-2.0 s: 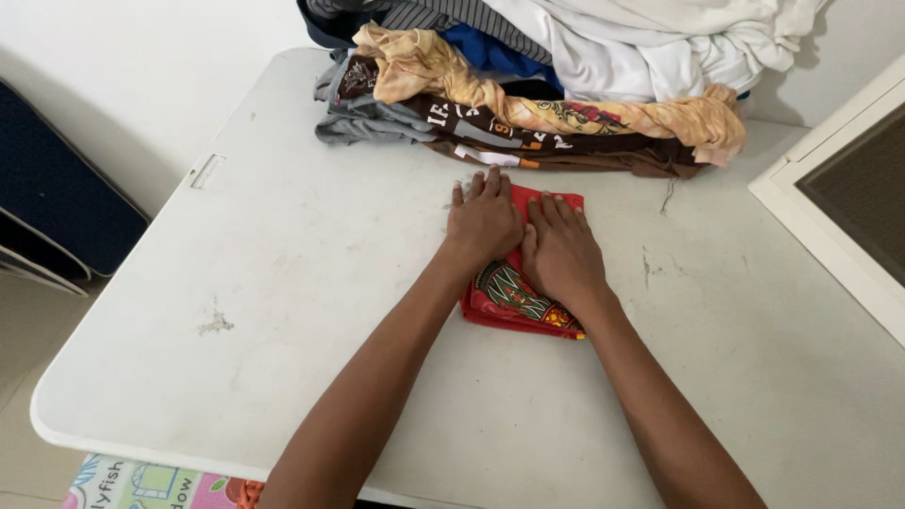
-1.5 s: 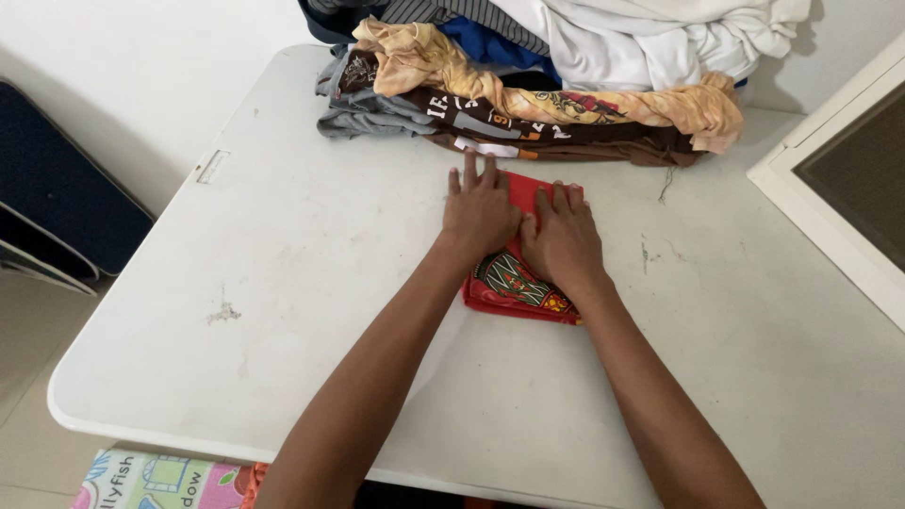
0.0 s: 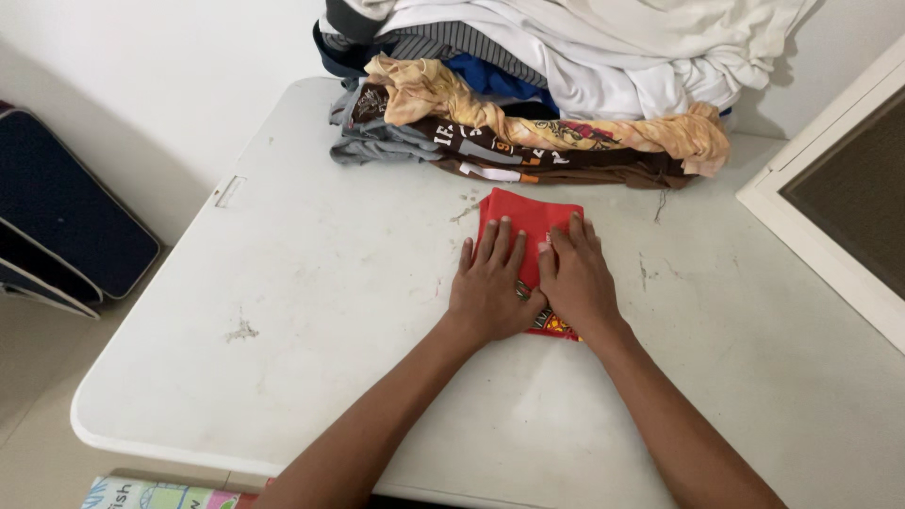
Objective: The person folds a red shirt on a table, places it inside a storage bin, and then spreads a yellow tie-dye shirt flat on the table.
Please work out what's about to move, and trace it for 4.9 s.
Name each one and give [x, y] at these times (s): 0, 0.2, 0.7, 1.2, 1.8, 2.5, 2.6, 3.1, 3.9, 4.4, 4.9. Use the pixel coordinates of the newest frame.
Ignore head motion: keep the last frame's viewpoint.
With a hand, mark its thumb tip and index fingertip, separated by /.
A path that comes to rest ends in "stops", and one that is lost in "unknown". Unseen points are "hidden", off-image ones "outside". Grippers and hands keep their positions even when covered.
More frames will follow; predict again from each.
red printed T-shirt: [530, 264] [530, 264] [530, 257] [526, 256] [525, 259] [544, 257] [553, 257] [612, 258] [553, 244] [563, 272] [562, 274]
left hand: [540, 293]/[517, 230] [542, 295]/[515, 231] [493, 265]/[483, 217] [526, 265]/[524, 228] [506, 252]/[481, 210] [518, 274]/[498, 229] [530, 272]/[508, 222] [517, 232]/[530, 214] [481, 208]/[489, 207] [496, 231]/[482, 233] [488, 223]/[482, 222]
right hand: [544, 248]/[554, 231] [550, 257]/[556, 233] [555, 266]/[578, 288] [538, 244]/[540, 219] [554, 246]/[568, 218] [582, 249]/[598, 217] [587, 249]/[602, 218] [539, 265]/[566, 218] [639, 231]/[629, 212] [629, 240]/[638, 243] [626, 237]/[628, 235]

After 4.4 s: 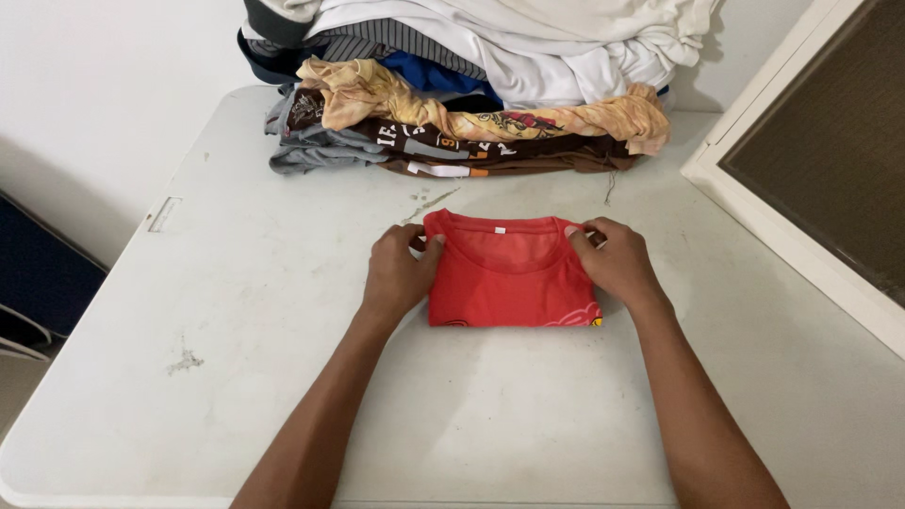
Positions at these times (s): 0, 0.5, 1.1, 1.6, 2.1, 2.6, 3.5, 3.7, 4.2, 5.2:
left hand: [439, 240]/[428, 243] [431, 232]/[427, 231] [432, 236]/[426, 233] [427, 237]/[421, 237] [436, 247]/[420, 243] [437, 248]/[421, 240] [512, 280]/[484, 237] [511, 279]/[483, 237] [510, 280]/[495, 236] [480, 260]/[463, 241]
right hand: [571, 233]/[582, 235] [568, 230]/[571, 228] [467, 213]/[462, 200] [428, 215]/[430, 214] [434, 214]/[436, 215] [434, 217]/[438, 215] [571, 228]/[576, 226] [567, 228]/[574, 228] [525, 246]/[528, 223] [569, 240]/[571, 230]

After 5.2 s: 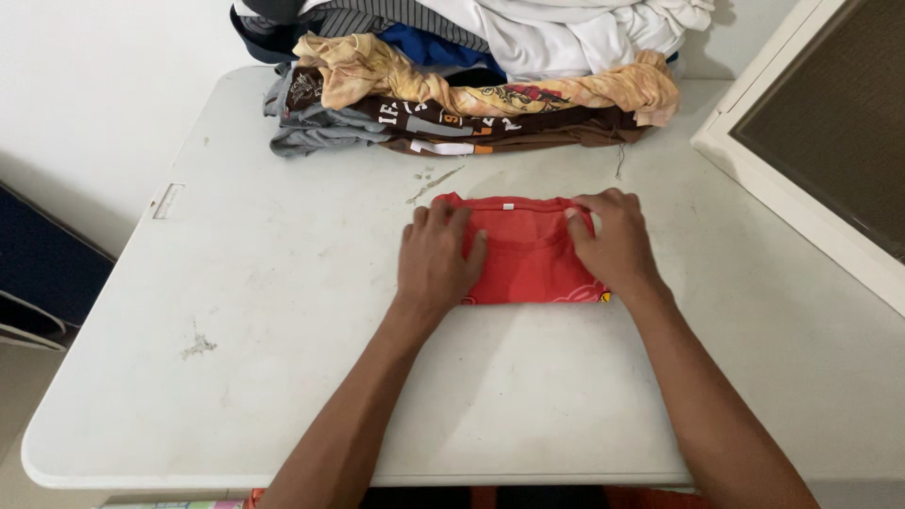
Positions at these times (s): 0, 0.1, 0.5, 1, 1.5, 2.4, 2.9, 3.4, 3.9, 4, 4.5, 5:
red printed T-shirt: [519, 250] [524, 246] [529, 238] [556, 236] [793, 175] hidden hidden hidden hidden hidden hidden hidden
left hand: [481, 237]/[463, 217] [461, 232]/[438, 228] [466, 238]/[446, 237] [502, 260]/[480, 223] [677, 269]/[628, 140] outside outside outside outside outside outside outside
right hand: [571, 213]/[574, 203] [597, 212]/[606, 212] [584, 227]/[595, 222] [620, 225]/[628, 198] [888, 162]/outside unknown

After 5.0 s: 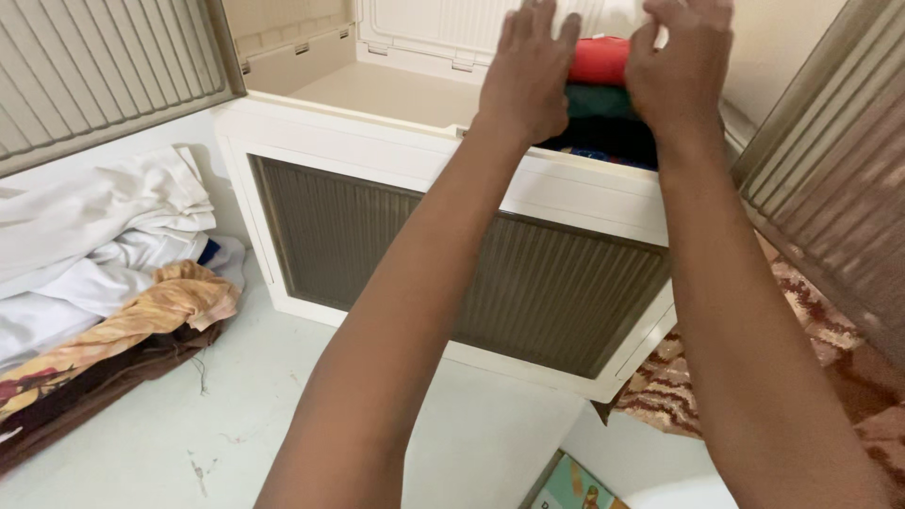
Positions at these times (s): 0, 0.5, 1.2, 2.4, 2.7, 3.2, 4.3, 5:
red printed T-shirt: [605, 61] [596, 82] [596, 85] [507, 64] hidden hidden hidden hidden
yellow tie-dye shirt: [106, 329] [106, 329] [106, 329] [106, 329] [106, 329] [106, 329] [106, 329] outside
left hand: [554, 96]/[563, 30] [605, 149]/[589, 67] [575, 139]/[577, 83] [268, 375]/[259, 327] outside/[91, 480] outside outside outside
right hand: [660, 30]/[650, 11] [605, 73]/[603, 63] [606, 84]/[627, 80] [284, 323]/[286, 316] [176, 460]/[180, 430] [115, 466]/[138, 419] [31, 374]/[2, 336] [42, 366]/[43, 362]

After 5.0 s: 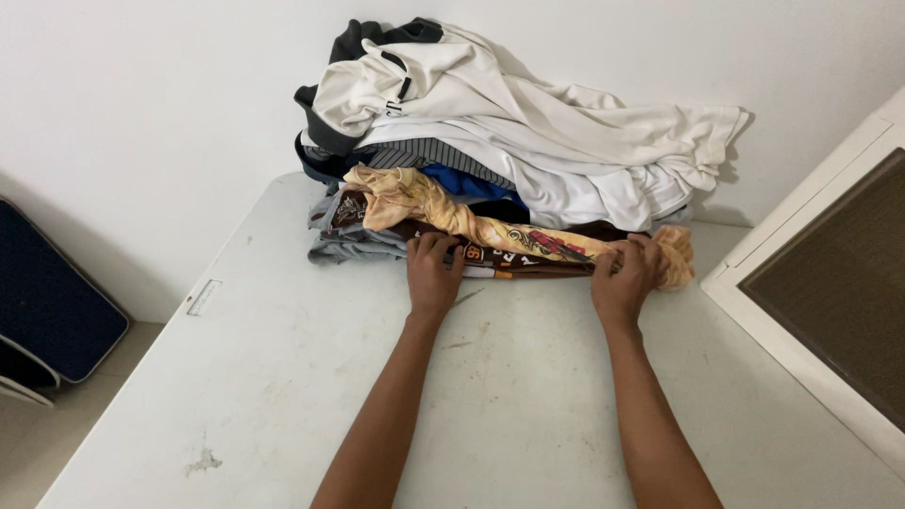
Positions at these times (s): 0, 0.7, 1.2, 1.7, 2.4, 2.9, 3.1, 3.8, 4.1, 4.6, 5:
yellow tie-dye shirt: [515, 238] [543, 287] [554, 318] [553, 331] [536, 334] [537, 339] [545, 346] [546, 339] [538, 344] [522, 359] [517, 362]
left hand: [458, 249]/[454, 239] [459, 235]/[424, 210] [460, 313]/[460, 300] [465, 333]/[478, 306] [458, 335]/[455, 321] [463, 347]/[467, 333] [480, 387]/[482, 369] [472, 377]/[470, 323] [459, 391]/[463, 329] [417, 348]/[432, 324] [520, 413]/[528, 391]
right hand: [612, 254]/[613, 251] [673, 319]/[680, 310] [622, 366]/[626, 360] [626, 360]/[631, 345] [578, 358]/[584, 334] [591, 349]/[594, 336] [603, 338]/[606, 331] [583, 367]/[591, 331] [601, 356]/[618, 321] [624, 352]/[631, 341] [588, 376]/[604, 348]

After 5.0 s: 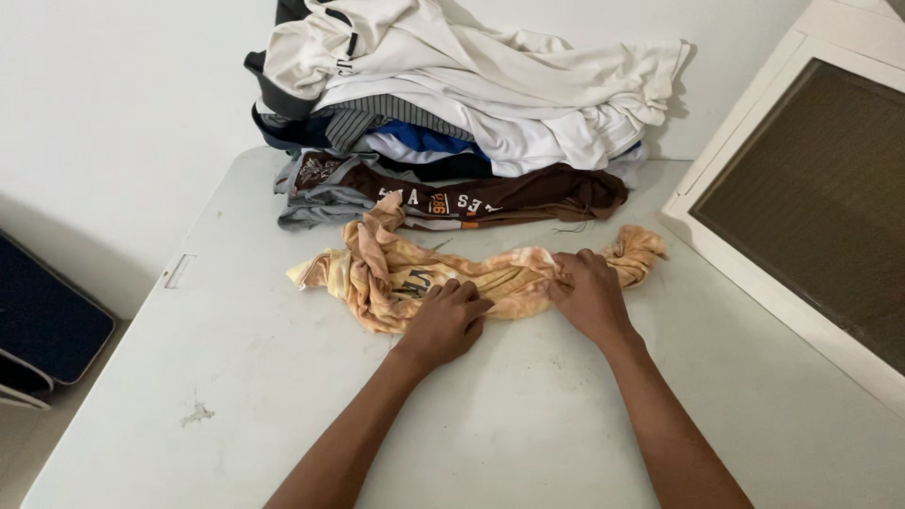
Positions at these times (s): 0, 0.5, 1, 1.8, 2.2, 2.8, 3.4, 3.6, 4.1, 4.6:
yellow tie-dye shirt: [478, 281] [479, 280] [491, 284] [464, 276] [457, 269] [477, 282] [476, 304] [469, 303] [490, 294] [491, 314]
left hand: [484, 324]/[490, 304] [481, 332]/[465, 335] [478, 330]/[472, 310] [463, 312]/[454, 267] [489, 320]/[499, 305] [486, 312]/[483, 290] [484, 327]/[474, 322] [459, 291]/[452, 288] [450, 296]/[420, 260] [414, 279]/[402, 284]
right hand: [544, 286]/[557, 259] [605, 246]/[606, 238] [622, 246]/[633, 223] [568, 278]/[589, 273] [589, 263]/[592, 252] [595, 250]/[605, 235] [590, 286]/[602, 253] [567, 282]/[575, 253] [619, 285]/[634, 262] [595, 283]/[608, 284]

